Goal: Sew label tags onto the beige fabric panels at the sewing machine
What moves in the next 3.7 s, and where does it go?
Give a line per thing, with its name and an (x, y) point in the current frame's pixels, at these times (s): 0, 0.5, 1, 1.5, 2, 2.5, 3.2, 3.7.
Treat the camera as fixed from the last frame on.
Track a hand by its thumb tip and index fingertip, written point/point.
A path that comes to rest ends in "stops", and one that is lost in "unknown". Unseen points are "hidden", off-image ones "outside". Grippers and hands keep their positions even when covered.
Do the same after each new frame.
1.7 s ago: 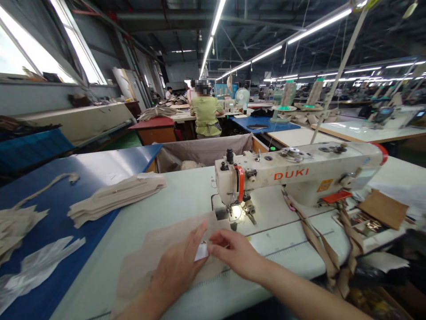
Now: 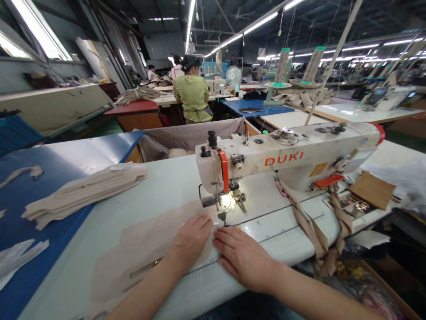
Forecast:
beige fabric panel with zipper: (153, 253) (154, 251) (153, 254) (154, 253) (161, 239) (164, 232) stops
white label tag: (216, 226) (216, 225) (214, 223) (215, 221) (218, 208) hidden hidden hidden
left hand: (205, 228)/(213, 227) (205, 229)/(214, 226) (206, 232)/(215, 225) (207, 230)/(216, 221) (212, 219)/(219, 211) (214, 215)/(221, 208) stops
right hand: (217, 262)/(210, 245) (218, 261)/(210, 245) (220, 231)/(216, 228) (220, 228)/(217, 226) (222, 214)/(222, 215) stops

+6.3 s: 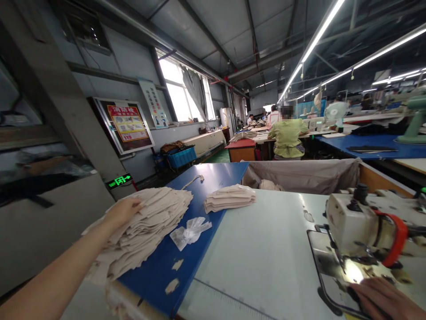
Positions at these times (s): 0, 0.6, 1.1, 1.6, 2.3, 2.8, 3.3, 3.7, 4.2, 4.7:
beige fabric panel with zipper: (130, 212) (134, 195) (267, 274) (267, 269) (275, 281) (274, 281) (274, 281) (273, 279) (278, 274) (270, 269)
white label tag: hidden hidden hidden hidden hidden hidden hidden (200, 219) (247, 243) (327, 282)
left hand: (143, 203)/(143, 206) (140, 158)/(142, 153) (328, 307)/(330, 292) (300, 295)/(305, 273) (203, 228)/(206, 230) (204, 227)/(205, 228) (207, 225)/(208, 228) (206, 222)/(207, 225) (270, 256)/(271, 252) (319, 281)/(327, 282)

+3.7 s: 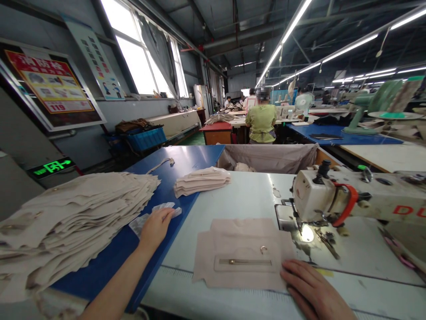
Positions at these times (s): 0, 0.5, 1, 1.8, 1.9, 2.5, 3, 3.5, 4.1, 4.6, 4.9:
beige fabric panel with zipper: (243, 254) (248, 249) (240, 246) (240, 247) (241, 246) (242, 245) (241, 245) (242, 247) (246, 244) (252, 233) (254, 232)
white label tag: (166, 207) (219, 225) (287, 248) (286, 246) (288, 248) (292, 251) (293, 250) (295, 250) (295, 239) (274, 223) (274, 221)
left hand: (173, 210)/(175, 213) (241, 234)/(242, 230) (281, 248)/(287, 247) (274, 246)/(284, 247) (275, 246)/(286, 247) (279, 246)/(289, 249) (279, 246)/(290, 248) (281, 246)/(290, 248) (288, 247)/(295, 243) (295, 239)/(301, 235) (295, 237)/(302, 233)
right hand: (290, 292)/(280, 275) (288, 286)/(277, 272) (300, 280)/(286, 259) (304, 292)/(290, 272) (303, 292)/(290, 271) (303, 294)/(289, 271) (302, 293)/(289, 271) (302, 278)/(292, 266) (303, 249)/(300, 248) (306, 239)/(304, 241) (307, 237)/(304, 240)

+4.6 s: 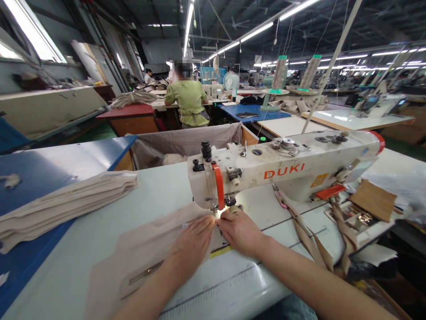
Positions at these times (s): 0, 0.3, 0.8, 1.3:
beige fabric panel with zipper: (153, 256) (156, 253) (156, 252) (155, 248)
white label tag: (186, 226) (186, 224) (187, 223) (186, 217)
left hand: (209, 234)/(218, 224) (209, 231)/(218, 222) (210, 230)/(218, 221) (210, 221)/(215, 214)

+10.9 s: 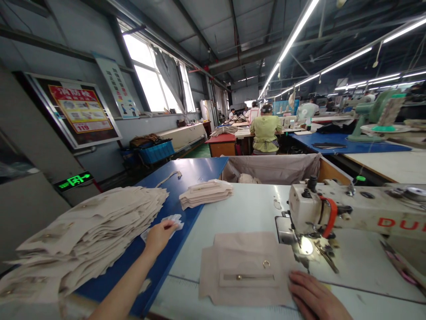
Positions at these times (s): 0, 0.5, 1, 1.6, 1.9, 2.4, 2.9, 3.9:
beige fabric panel with zipper: (246, 268) (243, 266) (236, 255) (237, 258) (240, 257) (240, 256) (240, 258) (251, 244)
white label tag: (172, 222) (183, 216) (227, 232) (288, 254) (262, 244) (262, 244) (292, 259) (274, 235)
left hand: (176, 224)/(176, 227) (183, 217)/(185, 218) (279, 251)/(285, 256) (283, 257)/(288, 260) (282, 257)/(288, 261) (282, 258)/(289, 262) (286, 262)/(293, 262) (298, 251)/(300, 244)
right hand: (295, 297)/(288, 288) (294, 299)/(284, 286) (293, 303)/(282, 276) unknown

